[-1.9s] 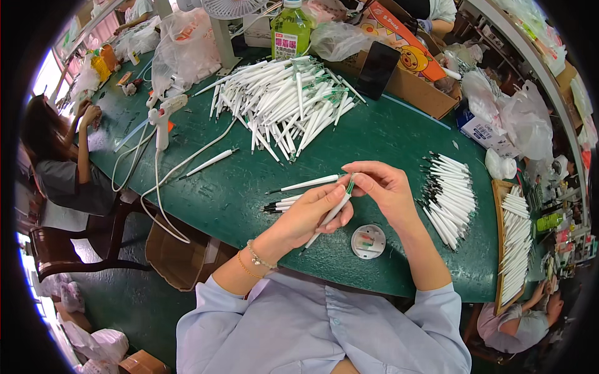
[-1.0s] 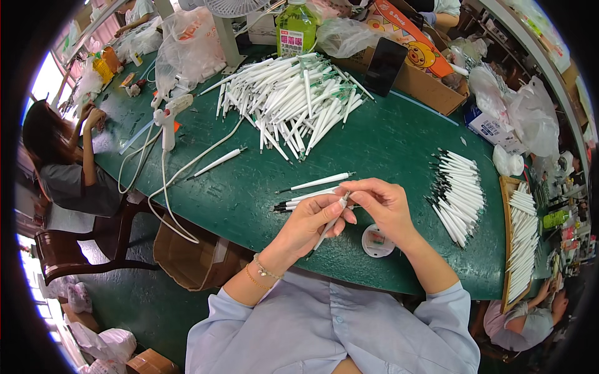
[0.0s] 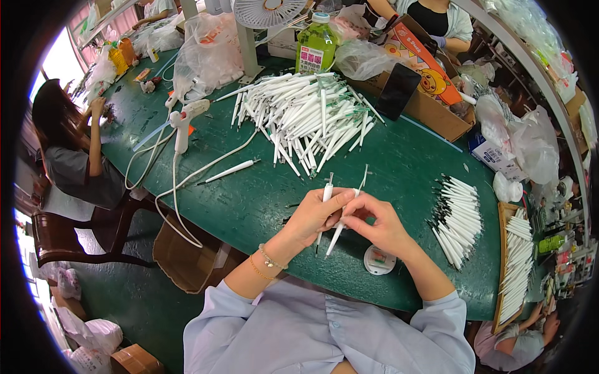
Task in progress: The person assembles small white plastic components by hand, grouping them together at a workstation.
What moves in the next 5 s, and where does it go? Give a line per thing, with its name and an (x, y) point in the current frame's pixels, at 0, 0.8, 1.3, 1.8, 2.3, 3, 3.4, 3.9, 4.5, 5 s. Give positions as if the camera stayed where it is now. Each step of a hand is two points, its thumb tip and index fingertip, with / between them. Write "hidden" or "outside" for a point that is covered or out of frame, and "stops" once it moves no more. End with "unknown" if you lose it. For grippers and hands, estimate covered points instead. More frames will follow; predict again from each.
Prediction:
white stylus with green circuit board: (324, 210) (325, 231) (327, 233) (317, 228) (307, 217) (320, 229) (318, 230) (319, 233) (318, 232) (310, 225)
white stylus with green circuit board: (344, 218) (344, 240) (345, 243) (335, 234) (316, 221) (331, 226) (329, 230) (329, 232) (327, 231) (316, 223)
white stylus with green circuit board: (363, 129) (363, 129) (363, 129) (363, 129) (379, 133) (343, 241) (340, 246) (340, 245) (338, 245) (325, 230)
left hand: (347, 191)/(356, 196) (355, 228)/(358, 223) (353, 227)/(361, 229) (343, 214)/(353, 217) (324, 198)/(335, 200) (346, 221)/(357, 215) (349, 231)/(354, 222) (353, 236)/(355, 224) (354, 230)/(355, 220) (319, 196)/(335, 199)
right hand: (347, 220)/(348, 215) (366, 206)/(362, 191) (366, 205)/(362, 198) (361, 202)/(350, 188) (378, 142)/(380, 130) (368, 200)/(360, 185) (363, 206)/(361, 190) (360, 212)/(357, 199) (357, 216)/(352, 204) (362, 156)/(367, 150)

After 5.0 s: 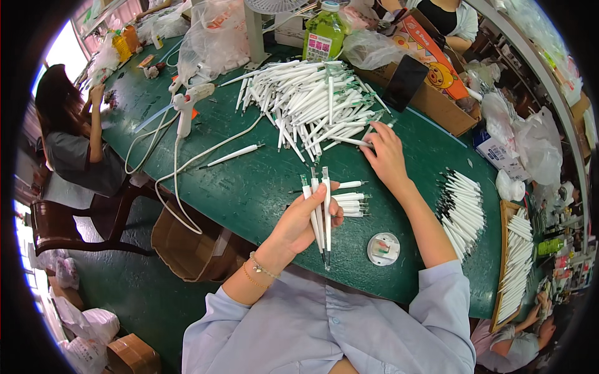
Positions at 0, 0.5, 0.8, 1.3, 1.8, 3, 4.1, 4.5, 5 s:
white stylus with green circuit board: (312, 212) (341, 215) (327, 221) (321, 219) (321, 219) hidden hidden hidden hidden
white stylus with green circuit board: (318, 210) (345, 209) (334, 215) (328, 214) (328, 215) hidden hidden hidden hidden
white stylus with green circuit board: (328, 217) (349, 209) (341, 216) (337, 221) (336, 221) hidden hidden hidden hidden
white stylus with green circuit board: (352, 141) (366, 210) (352, 217) (349, 221) (349, 221) hidden hidden hidden hidden
white stylus with green circuit board: hidden (382, 138) (382, 138) (382, 138) (382, 138) (382, 147) (346, 205) (339, 222) (342, 221)
white stylus with black tip: (337, 186) (337, 186) (337, 186) (337, 186) (337, 186) (333, 186) (329, 176) (328, 169) (328, 169)
left hand: (321, 183)/(338, 187) (353, 213)/(358, 198) (351, 229)/(353, 216) (353, 225)/(354, 218) (353, 226)/(352, 217) (340, 202)/(349, 184) (347, 188)/(355, 186) (346, 204)/(359, 212) (345, 204)/(361, 217)
right hand: (365, 146)/(370, 139) (373, 212)/(372, 196) (380, 203)/(371, 195) (379, 198)/(374, 190) (375, 199)/(376, 187) (379, 138)/(385, 136) (366, 204)/(369, 197) (366, 186)/(355, 177) (365, 189)/(354, 179)

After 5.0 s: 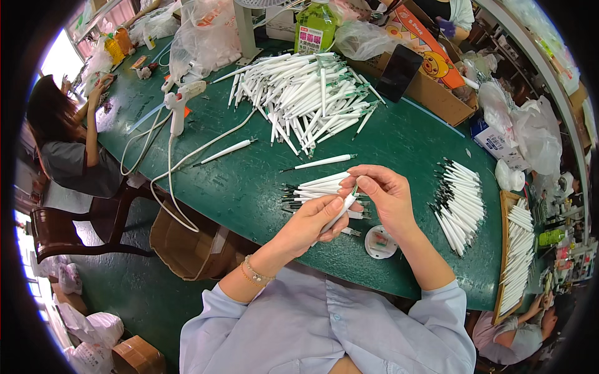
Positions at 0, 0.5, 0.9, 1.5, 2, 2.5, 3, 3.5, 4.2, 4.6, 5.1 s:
white stylus with green circuit board: (338, 214) (340, 215) (341, 213) (326, 202) (317, 205) (319, 205) (308, 199) (313, 214) (318, 220) (318, 218) (341, 177)
white stylus with green circuit board: (365, 122) (365, 122) (365, 122) (363, 125) (402, 138) (404, 145) (332, 205) (332, 228) (335, 234) (335, 233) (338, 180)
left hand: (340, 197)/(358, 210) (340, 197)/(356, 210) (342, 197)/(357, 205) (328, 177)/(345, 182) (334, 191)/(341, 187) (338, 191)/(347, 189) (328, 183)/(339, 180) (341, 209)/(354, 210) (345, 215)/(357, 219) (343, 211)/(357, 219) (349, 190)/(347, 178)

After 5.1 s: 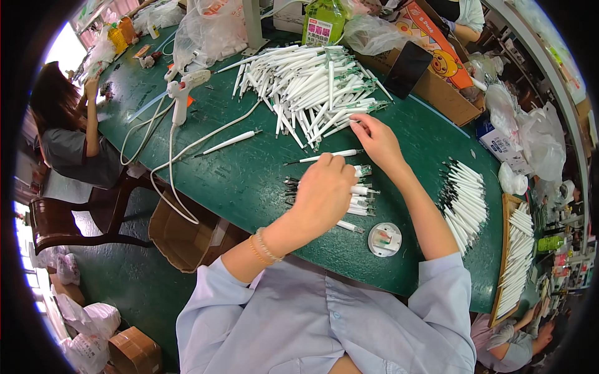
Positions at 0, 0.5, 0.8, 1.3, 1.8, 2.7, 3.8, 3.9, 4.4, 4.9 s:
white stylus with green circuit board: (341, 127) (406, 153) (412, 162) (416, 167) (411, 170) (341, 219) stops
white stylus with green circuit board: hidden (386, 131) (387, 138) (390, 145) (391, 151) (400, 153) stops
white stylus with green circuit board: hidden (383, 123) (386, 125) (383, 137) (398, 133) stops
left hand: (353, 186)/(352, 174) (357, 198)/(350, 159) (347, 188)/(345, 157) (345, 187)/(344, 158) (350, 179)/(349, 153) (356, 206)/(367, 199) (349, 201)/(364, 197) (352, 199)/(367, 201) (353, 199)/(368, 210) (353, 197)/(365, 211)
right hand: (354, 125)/(352, 121) (404, 140)/(406, 140) (409, 145)/(410, 143) (408, 154)/(409, 151) (408, 158)/(410, 152) (366, 189)/(359, 167) (367, 194)/(359, 180) (370, 192)/(363, 178) unknown

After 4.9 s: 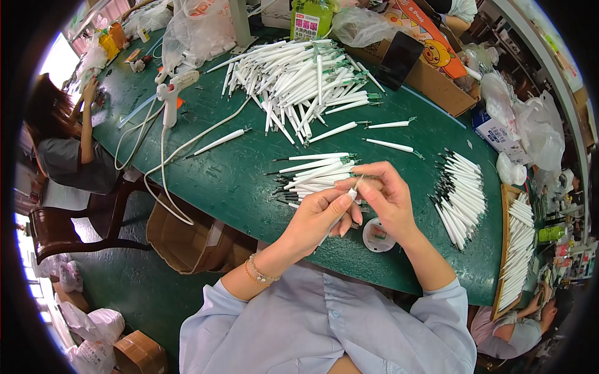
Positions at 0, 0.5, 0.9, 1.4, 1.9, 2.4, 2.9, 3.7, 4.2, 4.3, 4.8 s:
white stylus with green circuit board: (339, 215) (335, 214) (338, 212) (337, 211) (326, 175) (327, 174) (306, 175) (334, 209) (331, 211) (332, 211) (337, 220)
white stylus with green circuit board: (392, 145) (392, 145) (392, 145) (392, 145) (392, 145) (392, 145) (392, 145) (355, 203) (351, 210) (352, 211) (354, 220)
left hand: (346, 193)/(359, 206) (347, 189)/(363, 197) (348, 189)/(363, 192) (348, 190)/(363, 194) (310, 142)/(326, 137) (306, 142)/(322, 135) (310, 144)/(318, 139) (349, 213)/(353, 197) (353, 208)/(364, 209) (355, 210)/(364, 211) (361, 222)/(368, 216)
right hand: (366, 185)/(357, 171) (369, 189)/(357, 168) (380, 184)/(359, 169) (372, 189)/(358, 170) (342, 225)/(350, 222) (344, 218)/(347, 217) (407, 151)/(411, 141) (385, 197)/(378, 185) (374, 192)/(376, 171) (374, 191)/(376, 172) (372, 191)/(371, 178)

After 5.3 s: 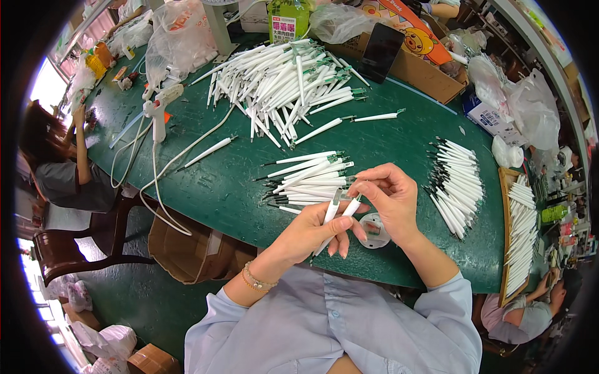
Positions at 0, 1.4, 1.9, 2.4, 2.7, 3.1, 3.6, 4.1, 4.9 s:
white stylus with green circuit board: (328, 219) (325, 213) (343, 223) (335, 218) (335, 218) (334, 218) (329, 215) (319, 207) (325, 209)
white stylus with green circuit board: (341, 222) (335, 217) (361, 215) (350, 217) (351, 218) (349, 219) (344, 215) (329, 209) (329, 213)
white stylus with green circuit board: (378, 117) (378, 117) (378, 117) (378, 117) (378, 117) (378, 117) (378, 117) (381, 131) (367, 218)
left hand: (351, 217)/(364, 210) (347, 206)/(360, 197) (366, 217)/(370, 226) (357, 210)/(370, 208) (357, 211)/(370, 211) (356, 213)/(369, 211) (353, 207)/(364, 207) (341, 195)/(351, 188) (343, 192)/(352, 199)
right hand: (362, 186)/(360, 176) (365, 181)/(344, 179) (382, 185)/(357, 196) (376, 172)/(355, 162) (371, 175)/(352, 171) (369, 177)/(352, 173) (368, 186)/(344, 170) (394, 115)/(399, 120) (343, 185)/(356, 182)

